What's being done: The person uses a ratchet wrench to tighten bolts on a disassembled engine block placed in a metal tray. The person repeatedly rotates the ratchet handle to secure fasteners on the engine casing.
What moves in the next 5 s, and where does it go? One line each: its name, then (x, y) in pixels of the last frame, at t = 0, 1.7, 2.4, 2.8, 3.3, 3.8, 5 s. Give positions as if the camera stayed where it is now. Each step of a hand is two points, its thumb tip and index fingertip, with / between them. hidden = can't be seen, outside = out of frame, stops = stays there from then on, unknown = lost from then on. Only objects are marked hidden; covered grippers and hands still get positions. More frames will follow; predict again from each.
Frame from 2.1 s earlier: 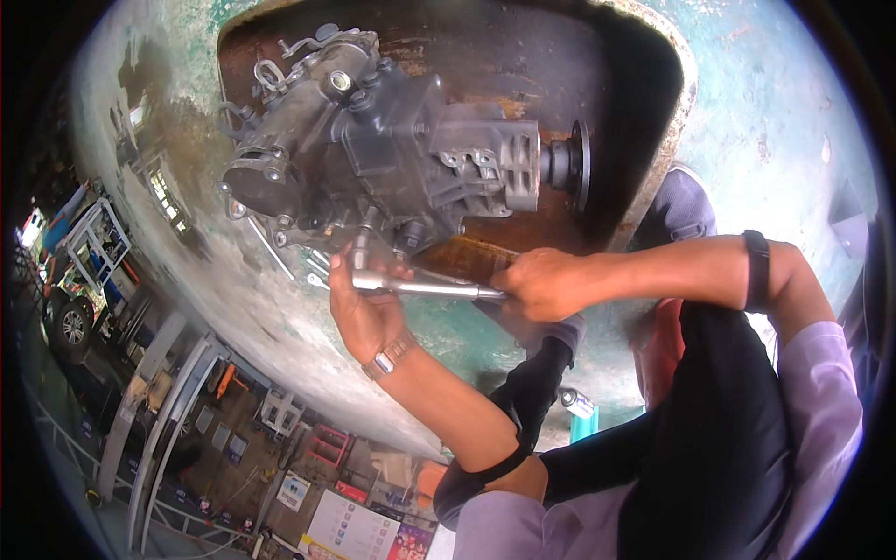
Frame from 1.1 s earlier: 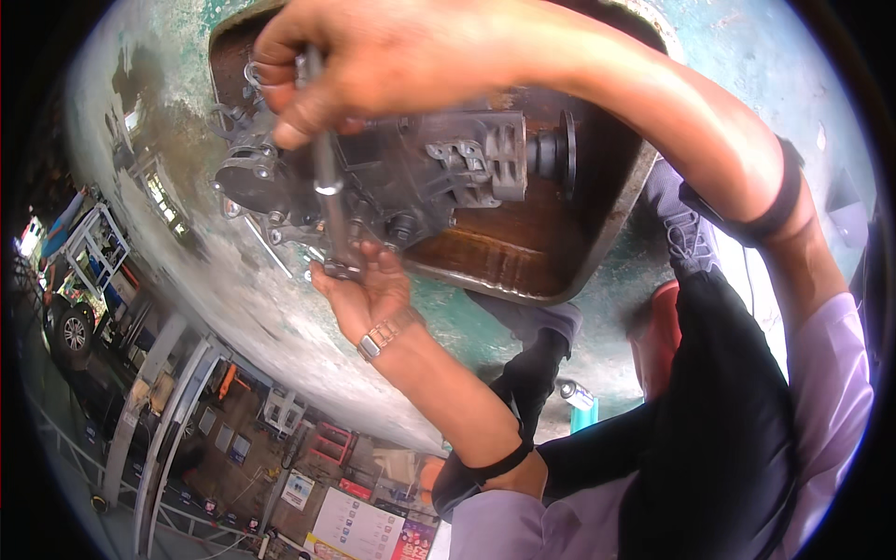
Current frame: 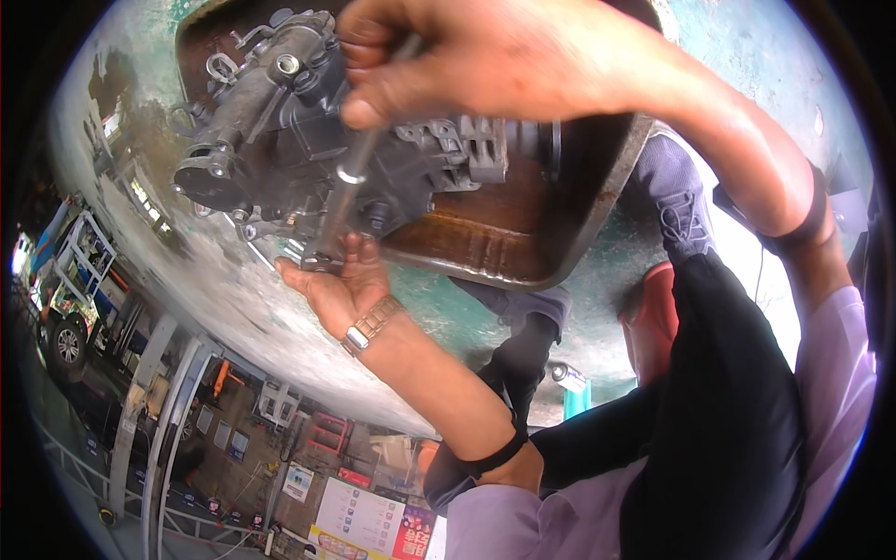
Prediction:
chrome ratchet wrench with socket: (350, 176) (260, 190) (408, 265) (408, 275) (424, 240) (260, 200) (426, 249)
left hand: (279, 261)/(313, 228) (277, 247)/(306, 231) (270, 241)/(318, 223) (274, 248)/(316, 228) (277, 258)/(318, 232) stops
right hand: (351, 102)/(409, 93) (206, 107)/(258, 105) (471, 291)/(479, 272) (467, 298)/(478, 282) (489, 249)/(481, 229) (182, 155)/(182, 141) (503, 261)/(495, 235)

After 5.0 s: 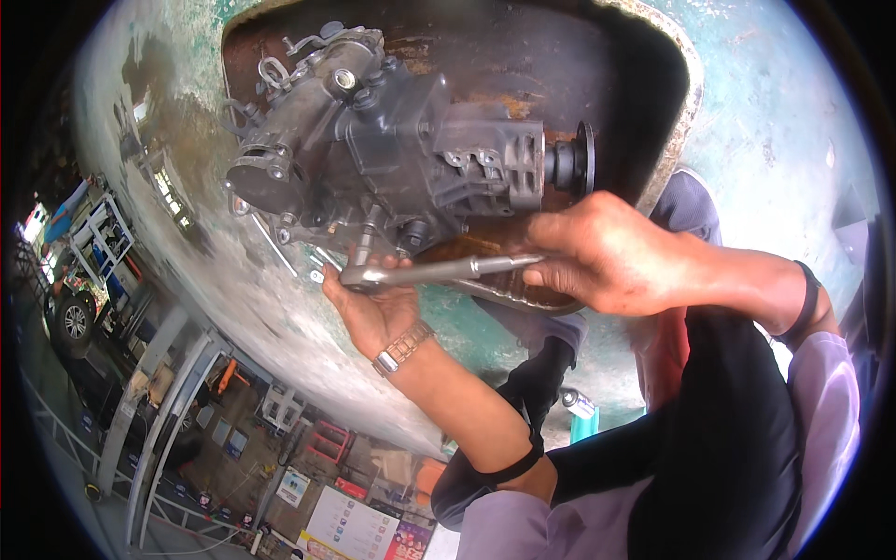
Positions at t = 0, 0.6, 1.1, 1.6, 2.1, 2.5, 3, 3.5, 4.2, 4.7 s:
chrome ratchet wrench with socket: (462, 267) (298, 222) (449, 277) (530, 215) (553, 165) (553, 163) (554, 169) (554, 166) (542, 203) (435, 252)
left hand: (316, 266)/(351, 246) (315, 270)/(345, 244) (324, 250)/(350, 241) (346, 235)/(369, 244) (361, 227)/(373, 241) (367, 232)/(366, 242) (373, 230)/(364, 227) (359, 220)/(373, 234) (343, 236)/(365, 238) (370, 250)/(366, 233)
right hand: (536, 283)/(530, 259) (246, 162)/(259, 141) (510, 301)/(513, 277) (557, 246)/(561, 231) (573, 207)/(590, 200) (572, 204)/(593, 197) (574, 206)/(593, 193) (578, 208)/(586, 191) (583, 227)/(592, 209) (490, 257)/(495, 246)

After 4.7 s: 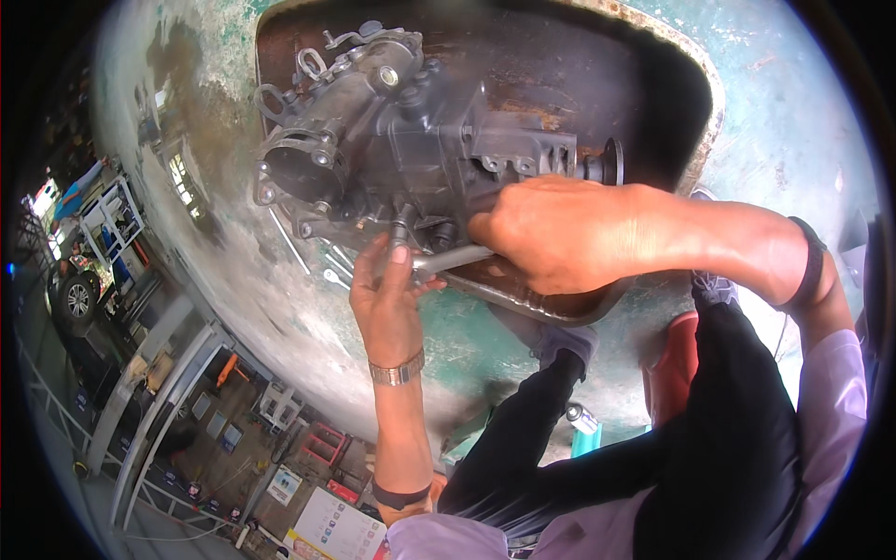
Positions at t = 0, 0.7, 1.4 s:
chrome ratchet wrench with socket: (465, 255) (396, 213) (423, 199)
left hand: (399, 249)/(394, 233) (352, 242)/(379, 232) (344, 238)/(377, 230)
right hand: (520, 263)/(524, 252) (448, 169)/(435, 147) (483, 157)/(485, 150)

